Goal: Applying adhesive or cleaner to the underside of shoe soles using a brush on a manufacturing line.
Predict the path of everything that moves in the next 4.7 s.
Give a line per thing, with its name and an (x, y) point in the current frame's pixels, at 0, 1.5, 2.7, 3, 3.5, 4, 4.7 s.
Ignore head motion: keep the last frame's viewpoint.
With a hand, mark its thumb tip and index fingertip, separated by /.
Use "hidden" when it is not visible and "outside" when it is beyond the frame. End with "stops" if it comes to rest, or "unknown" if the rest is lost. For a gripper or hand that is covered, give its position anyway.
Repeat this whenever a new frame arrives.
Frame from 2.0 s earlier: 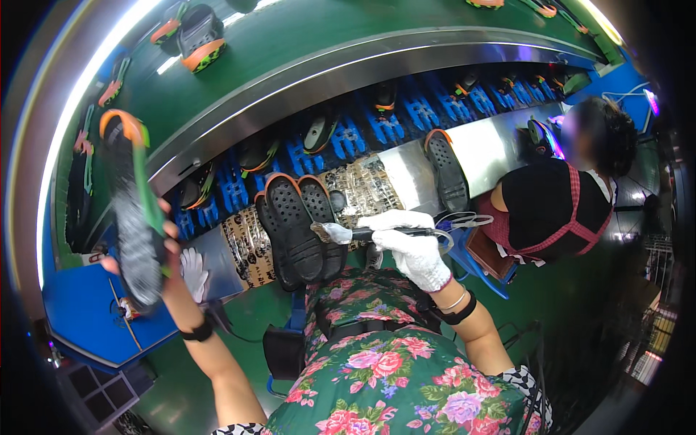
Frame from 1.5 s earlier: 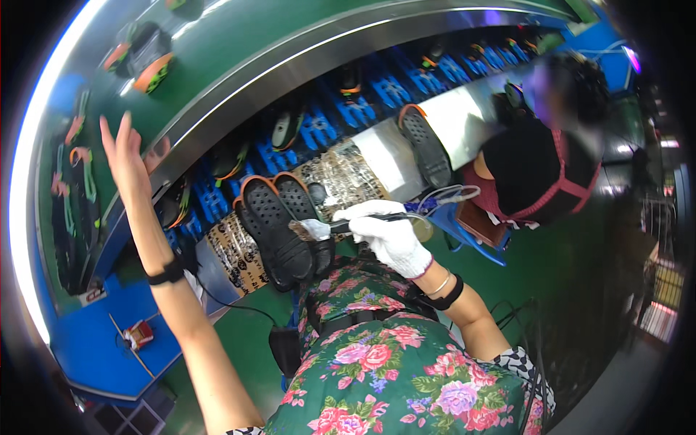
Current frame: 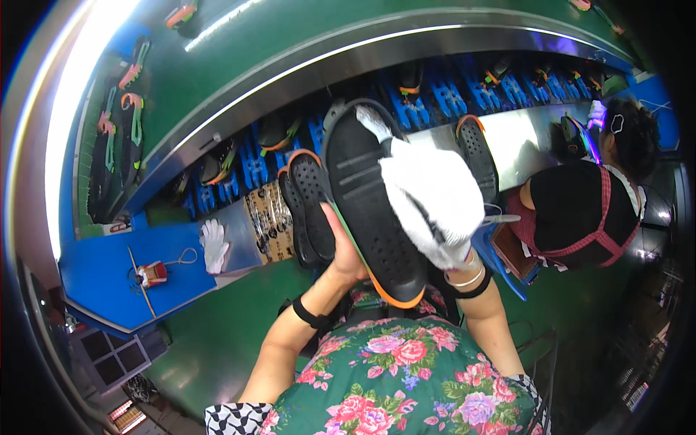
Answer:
glue brush with black handle and feed tube: (389, 146) (362, 236) (373, 241) (377, 244) (387, 236) (391, 234) (385, 241)
black shoe sole with orange and green trim: (372, 204) (351, 187) (328, 166) (329, 164) (327, 159) (319, 154) (332, 148)
left hand: (319, 205)/(380, 186) (294, 200)/(369, 179) (272, 189)/(360, 168) (282, 191)/(358, 165) (291, 182)/(354, 157) (296, 167)/(347, 151) (294, 172)/(363, 144)
right hand: (402, 193)/(390, 164) (379, 260)/(370, 248) (389, 265)/(389, 258) (390, 266)/(389, 258) (401, 255)/(403, 246) (403, 258)/(402, 246) (394, 273)/(387, 263)

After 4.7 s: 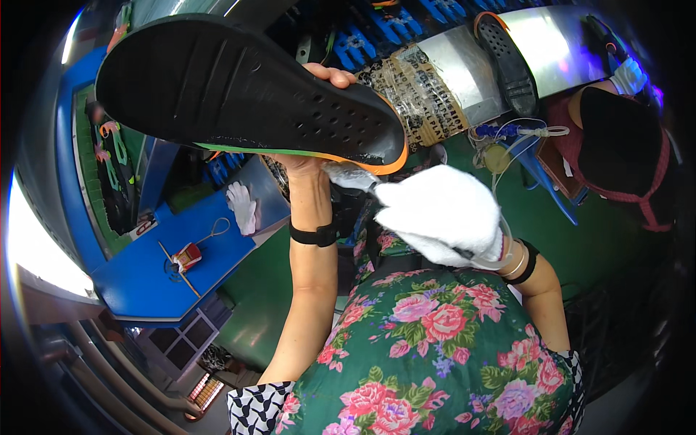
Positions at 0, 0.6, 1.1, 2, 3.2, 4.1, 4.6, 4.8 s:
glue brush with black handle and feed tube: (376, 187) (374, 201) (394, 223) (379, 210) (408, 119) (365, 112) (355, 95) (346, 140)
black shoe sole with orange and green trim: (252, 98) (252, 108) (269, 100) (362, 88) (368, 117) (355, 119) (353, 119) (345, 111)
left hand: (238, 136)/(318, 68) (242, 145)/(309, 78) (237, 128)/(331, 79) (261, 82)/(378, 65) (341, 104)/(382, 96) (311, 140)/(390, 105) (321, 141)/(380, 112) (322, 132)/(383, 104)
right hand: (397, 225)/(381, 218) (397, 234)/(378, 231) (415, 234)/(409, 221) (401, 231)/(386, 227) (430, 140)/(424, 125) (404, 160)/(379, 138) (390, 160)/(365, 132) (381, 167)/(361, 148)

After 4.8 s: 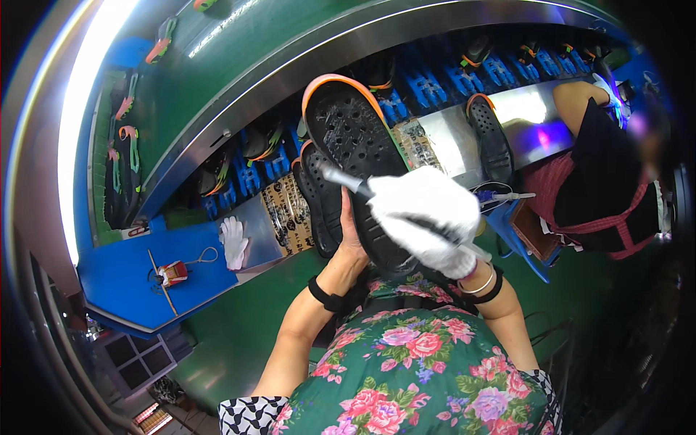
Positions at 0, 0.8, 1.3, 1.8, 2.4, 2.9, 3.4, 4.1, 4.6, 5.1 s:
glue brush with black handle and feed tube: (368, 189) (370, 192) (372, 225) (377, 227) (384, 253) (384, 234) (378, 245) (387, 230) (383, 236) (454, 207)
black shoe sole with orange and green trim: (359, 172) (321, 153) (318, 150) (335, 152) (347, 160) (361, 167) (393, 162) (387, 167) (373, 165) (383, 165)
left hand: (338, 185)/(390, 172) (298, 166)/(364, 127) (289, 162)/(352, 119) (296, 165)/(368, 133) (290, 161)/(372, 134) (291, 161)/(379, 134) (322, 150)/(371, 151) (330, 154)/(377, 155) (318, 163)/(383, 160) (352, 202)/(374, 162)
right hand: (389, 214)/(379, 196) (385, 223)/(378, 212) (390, 238)/(387, 224) (398, 244)/(396, 234) (401, 259)/(403, 253) (401, 256)/(399, 250) (399, 274)/(381, 267) (407, 244)/(404, 236) (396, 253)/(389, 244) (466, 215)/(467, 203)

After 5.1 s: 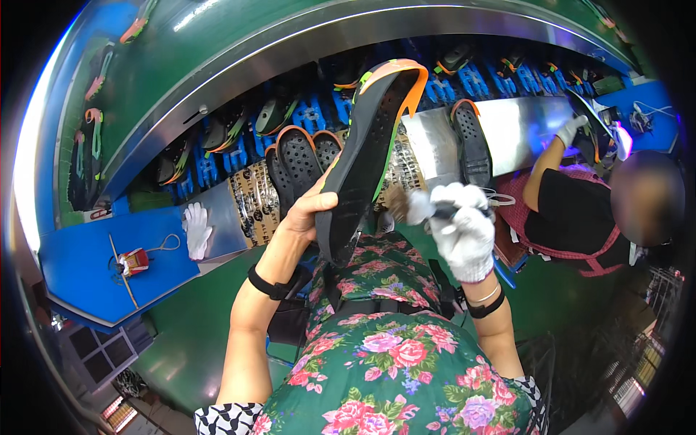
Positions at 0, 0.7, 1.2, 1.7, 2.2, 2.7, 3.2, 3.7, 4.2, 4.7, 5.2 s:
glue brush with black handle and feed tube: (440, 211) (378, 130) (354, 176) (394, 138) (477, 145) (443, 201) (426, 226) (429, 233) (440, 224) (423, 219) (430, 220)
black shoe sole with orange and green trim: (367, 161) (391, 221) (392, 226) (408, 220) (405, 207) (404, 189) (391, 211) (394, 222) (222, 184) (117, 98) (117, 98)
left hand: (332, 198)/(355, 157) (396, 238)/(398, 186) (382, 235)/(387, 207) (392, 235)/(403, 202) (366, 215)/(399, 208) (355, 202)/(401, 184) (370, 195)/(397, 192) (351, 252)/(390, 235) (173, 268)/(261, 177) (110, 150)/(133, 120) outside
right hand: (452, 221)/(454, 209) (397, 146)/(388, 127) (375, 180)/(366, 164) (414, 143)/(404, 127) (497, 160)/(491, 138) (454, 217)/(457, 205) (433, 239)/(437, 231) (432, 247)/(436, 240) (451, 233)/(449, 219) (437, 224)/(430, 211) (446, 226)/(438, 211)

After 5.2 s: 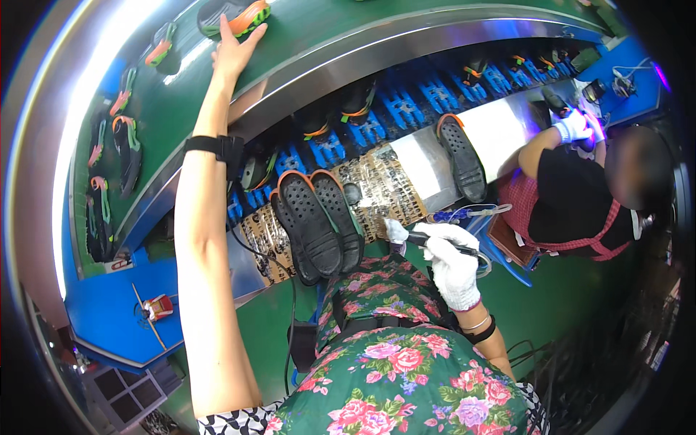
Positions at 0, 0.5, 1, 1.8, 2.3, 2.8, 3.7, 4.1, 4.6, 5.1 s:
glue brush with black handle and feed tube: (418, 238) (418, 233) (385, 225) (372, 178) (332, 226) (348, 224) (343, 261) (354, 244) (347, 256) (362, 246)
black shoe sole with orange and green trim: (234, 16) (210, 96) (300, 199) (366, 224) (347, 216) (337, 220) (312, 213) (308, 203) (289, 190) (279, 183)
left hand: (263, 28)/(228, 18) (172, 140)/(184, 139) (295, 215)/(313, 201) (317, 231)/(368, 205) (306, 237)/(355, 217) (307, 231)/(357, 209) (269, 235)/(352, 215) (274, 223)/(351, 206) (251, 216)/(333, 184) (240, 215)/(328, 180)
right hand: (433, 242)/(424, 229) (432, 242)/(423, 226) (404, 234)/(395, 216) (383, 224)/(371, 200) (372, 250)/(355, 227) (369, 257)/(359, 241) (365, 281)/(356, 272) (373, 269)/(365, 259) (362, 281)/(353, 272) (375, 267)/(374, 256)

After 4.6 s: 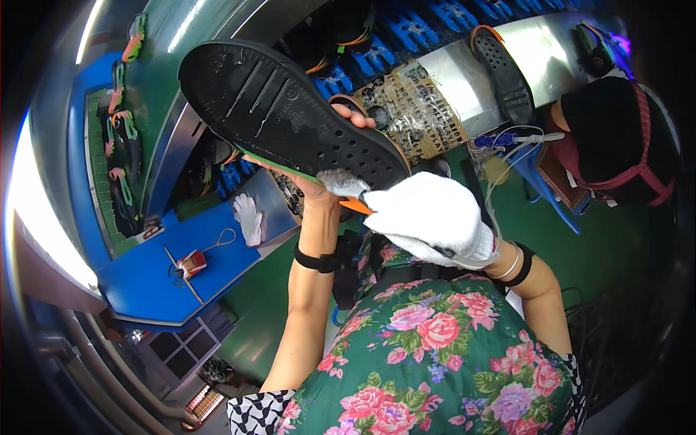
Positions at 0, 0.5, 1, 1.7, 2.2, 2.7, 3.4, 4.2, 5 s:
glue brush with black handle and feed tube: (368, 196) (385, 181) (374, 179) (400, 171) (396, 186) (396, 193) (397, 195) (408, 190) (392, 207)
black shoe sole with orange and green trim: (296, 125) (285, 119) (298, 106) (288, 102) (281, 97) (282, 97) (291, 97) (292, 103) (344, 98)
left hand: (248, 165)/(340, 108) (240, 165)/(335, 105) (246, 151)/(348, 92) (243, 139)/(340, 88) (244, 135)/(335, 84) (242, 136)/(340, 83) (246, 136)/(342, 80) (244, 145)/(348, 91) (258, 107)/(382, 78)
right hand: (390, 226)/(375, 217) (405, 208)/(401, 195) (397, 203)/(389, 185) (419, 194)/(416, 175) (421, 207)/(414, 194) (420, 228)/(401, 216) (419, 235)/(402, 227) (425, 223)/(412, 213) (413, 241)/(399, 226)

